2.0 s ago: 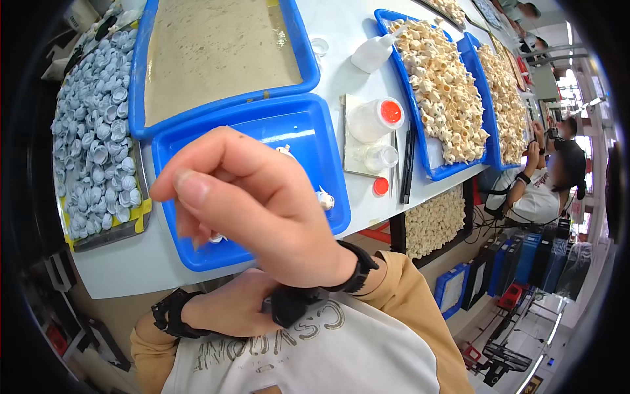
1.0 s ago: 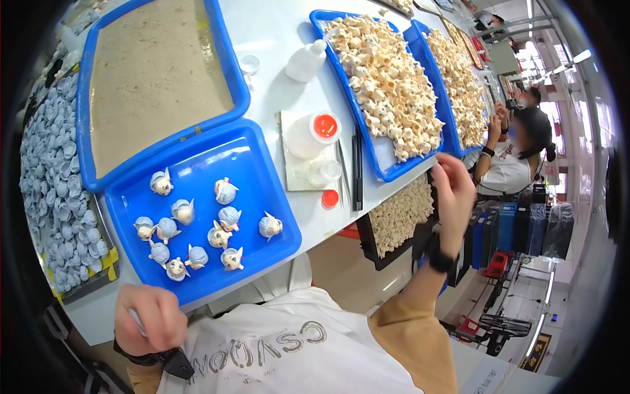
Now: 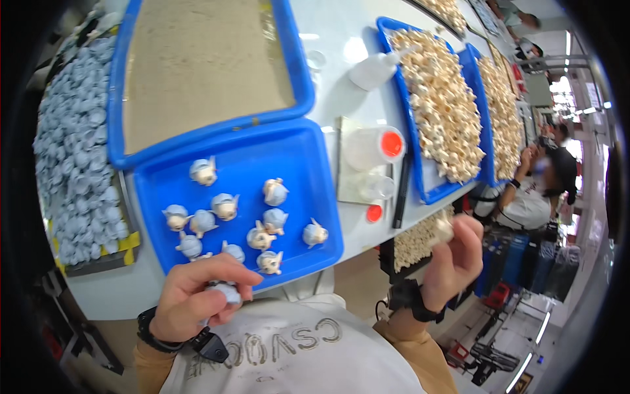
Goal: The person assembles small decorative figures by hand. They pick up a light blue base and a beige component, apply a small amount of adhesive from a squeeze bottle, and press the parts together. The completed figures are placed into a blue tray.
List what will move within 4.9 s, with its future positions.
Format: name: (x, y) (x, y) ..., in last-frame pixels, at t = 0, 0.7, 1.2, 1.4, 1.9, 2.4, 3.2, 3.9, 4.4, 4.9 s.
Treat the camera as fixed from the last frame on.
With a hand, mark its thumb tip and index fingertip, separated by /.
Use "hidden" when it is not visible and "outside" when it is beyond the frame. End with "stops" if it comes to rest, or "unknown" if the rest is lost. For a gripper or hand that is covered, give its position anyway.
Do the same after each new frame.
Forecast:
handful of light blue shells: (223, 295) (218, 288) (246, 316) (236, 317) (249, 297) (231, 312) (236, 330) (233, 329) (226, 317) (234, 318)
beige elf head: (443, 230) (398, 195) (388, 187) (387, 186) (401, 205) (286, 311) (283, 322) (278, 323) (263, 308) (270, 284)
left hand: (222, 295)/(249, 276) (214, 272)/(237, 281) (250, 321)/(274, 312) (252, 327)/(270, 307) (248, 305)/(269, 280) (276, 334)/(271, 298) (277, 341)/(267, 312) (276, 344)/(258, 303) (253, 313)/(240, 272) (252, 302)/(254, 263)
right hand: (432, 242)/(454, 224) (397, 208)/(406, 188) (397, 204)/(396, 182) (398, 202)/(395, 181) (394, 219)/(410, 203) (310, 316)/(290, 306) (304, 332)/(289, 319) (296, 338)/(280, 311) (258, 322)/(255, 285) (260, 298)/(260, 269)

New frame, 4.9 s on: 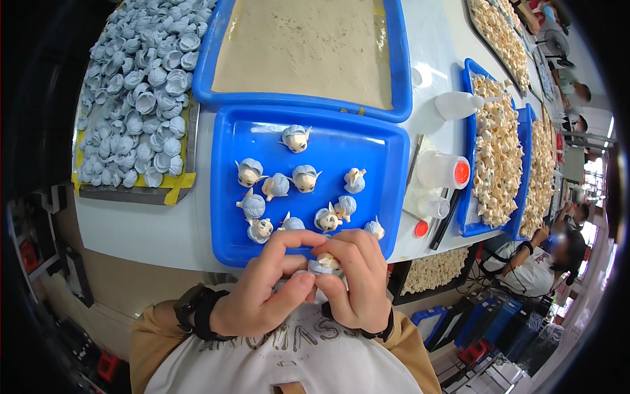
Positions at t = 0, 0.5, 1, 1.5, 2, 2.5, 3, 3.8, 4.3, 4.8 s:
handful of light blue shells: (283, 289) (291, 291) (269, 281) (244, 269) (205, 256) (198, 256) (248, 271) (282, 293) (262, 277) (264, 280)
beige elf head: (327, 264) (337, 280) (331, 281) (362, 239) (269, 180) stops
beige elf head: hidden hidden hidden hidden hidden hidden (479, 214) (332, 291) (455, 223) (444, 215)
blue-haired elf figure: (345, 207) (345, 207) (345, 207) (345, 207) (287, 186) (299, 158) stops
blue-haired elf figure: (327, 219) (327, 219) (327, 219) (327, 219) (290, 214) (315, 172) (323, 166) stops
blue-haired elf figure: (326, 245) (326, 245) (326, 245) (326, 245) (249, 244) (252, 202) stops
blue-haired elf figure: (374, 230) (374, 230) (374, 230) (354, 208) (330, 183) (338, 185) stops
left hand: (310, 277)/(318, 240) (321, 295)/(322, 271) (323, 294)/(312, 294) (224, 256)/(268, 258) (175, 238)/(212, 207) (168, 232)/(205, 197) (238, 267)/(270, 228) (304, 306)/(321, 284) (269, 291)/(281, 249) (275, 296)/(270, 251)
right hand: (312, 276)/(322, 248) (320, 310)/(335, 259) (310, 298)/(326, 261) (366, 255)/(381, 225) (317, 234)/(317, 197) (298, 256)/(287, 217) (477, 215)/(483, 209) (322, 306)/(343, 280) (452, 226)/(462, 217) (440, 220)/(453, 210)

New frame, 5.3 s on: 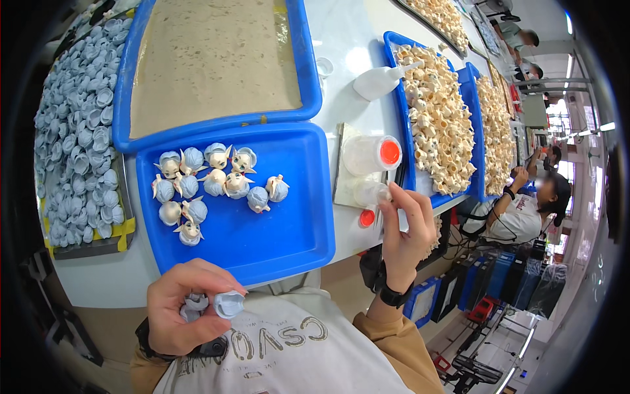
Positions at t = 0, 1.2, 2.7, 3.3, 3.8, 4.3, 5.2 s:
handful of light blue shells: (202, 305) (221, 304) (210, 304) (188, 308) (193, 271) (210, 302) (222, 297)
beige elf head: (385, 192) (258, 292) (226, 210) stops
beige elf head: hidden hidden (241, 306) (380, 281) (394, 199) (384, 197) (289, 310)
left hand: (230, 323)/(222, 283) (261, 318)/(252, 252) (250, 316)/(248, 287) (203, 320)/(212, 280) (166, 261)/(197, 249) (186, 298)/(242, 297) (253, 309)/(240, 251)
right hand: (385, 203)/(396, 187) (256, 321)/(249, 297) (278, 302)/(251, 273) (379, 298)/(394, 266) (392, 206)/(402, 194) (385, 202)/(392, 188) (282, 332)/(299, 297)

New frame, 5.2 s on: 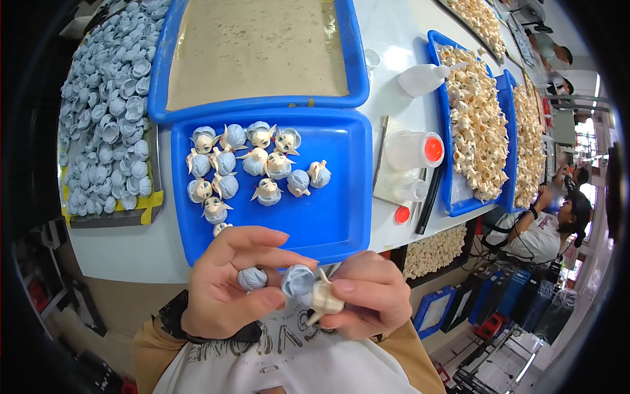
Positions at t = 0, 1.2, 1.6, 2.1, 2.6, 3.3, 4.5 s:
handful of light blue shells: (252, 279) (218, 289) (200, 259) (256, 292) (233, 277) (243, 284) (283, 284)
beige elf head: (325, 297) (281, 208) stops
beige elf head: hidden hidden (479, 193) (281, 306) (396, 297) (424, 193) (295, 286)
left hand: (282, 294)/(277, 233) (209, 281)/(236, 280) (185, 264)/(223, 242) (287, 322)/(278, 291) (225, 285)/(261, 270) (230, 295)/(251, 263) (272, 302)/(259, 260)
right hand: (310, 321)/(336, 285) (434, 220)/(449, 198) (475, 198)/(479, 202) (282, 303)/(283, 274) (380, 309)/(402, 278) (425, 204)/(433, 184) (285, 303)/(292, 272)

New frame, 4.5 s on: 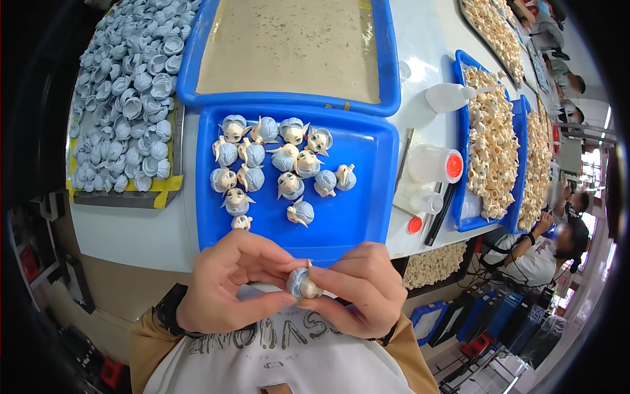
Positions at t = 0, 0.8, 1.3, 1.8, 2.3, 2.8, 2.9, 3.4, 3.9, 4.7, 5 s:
handful of light blue shells: (298, 283) (357, 195) stops
handful of light blue shells: hidden hidden hidden (103, 101) (97, 151) (108, 247) (116, 273) (217, 256) (221, 267) (238, 262) (277, 272)
beige elf head: (241, 224) (241, 224) (247, 227) (284, 255) (300, 279) (461, 248) (461, 225) (440, 210) (437, 203) (453, 224) (399, 289)
beige elf head: (310, 286) (360, 191) stops
left hand: (289, 300)/(281, 256) (103, 162)/(64, 89) (140, 143)/(135, 85) (112, 108)/(116, 84) (54, 92)/(64, 73) (40, 140)/(61, 112) (117, 304)/(150, 275) (234, 277)/(238, 252) (237, 289)/(262, 270) (257, 281)/(281, 244) (301, 287)/(311, 249)
right hand: (300, 302)/(315, 272) (351, 226)/(376, 173) (253, 241)/(247, 227) (282, 271)/(287, 246) (301, 289)/(305, 259) (459, 252)/(470, 237) (460, 230)/(469, 216) (439, 220)/(448, 205) (439, 213)/(446, 197) (453, 231)/(463, 221) (408, 298)/(407, 270)

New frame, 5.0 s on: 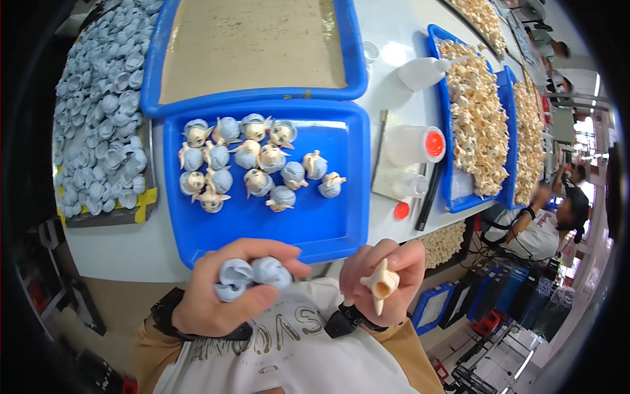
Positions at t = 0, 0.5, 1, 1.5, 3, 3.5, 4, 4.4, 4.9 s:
handful of light blue shells: (252, 276) (266, 283) (276, 299) (263, 283) (244, 309) (162, 258) (194, 263) (193, 268) (201, 289)
beige elf head: (381, 284) (326, 295) (319, 307) (329, 289) (293, 302) (275, 236) (248, 232) stops
left hand: (276, 289)/(286, 248) (301, 304)/(300, 264) (301, 322)/(304, 304) (284, 296)/(289, 275) (288, 323)/(284, 319) (137, 239)/(190, 232) (149, 231)/(220, 236) (198, 282)/(207, 253) (215, 302)/(224, 284)
right hand: (392, 293)/(389, 262) (334, 313)/(346, 270) (339, 320)/(337, 277) (346, 307)/(342, 265) (280, 331)/(284, 279) (282, 254)/(274, 215) outside (528, 303)/(552, 303) (435, 87)/(442, 70)

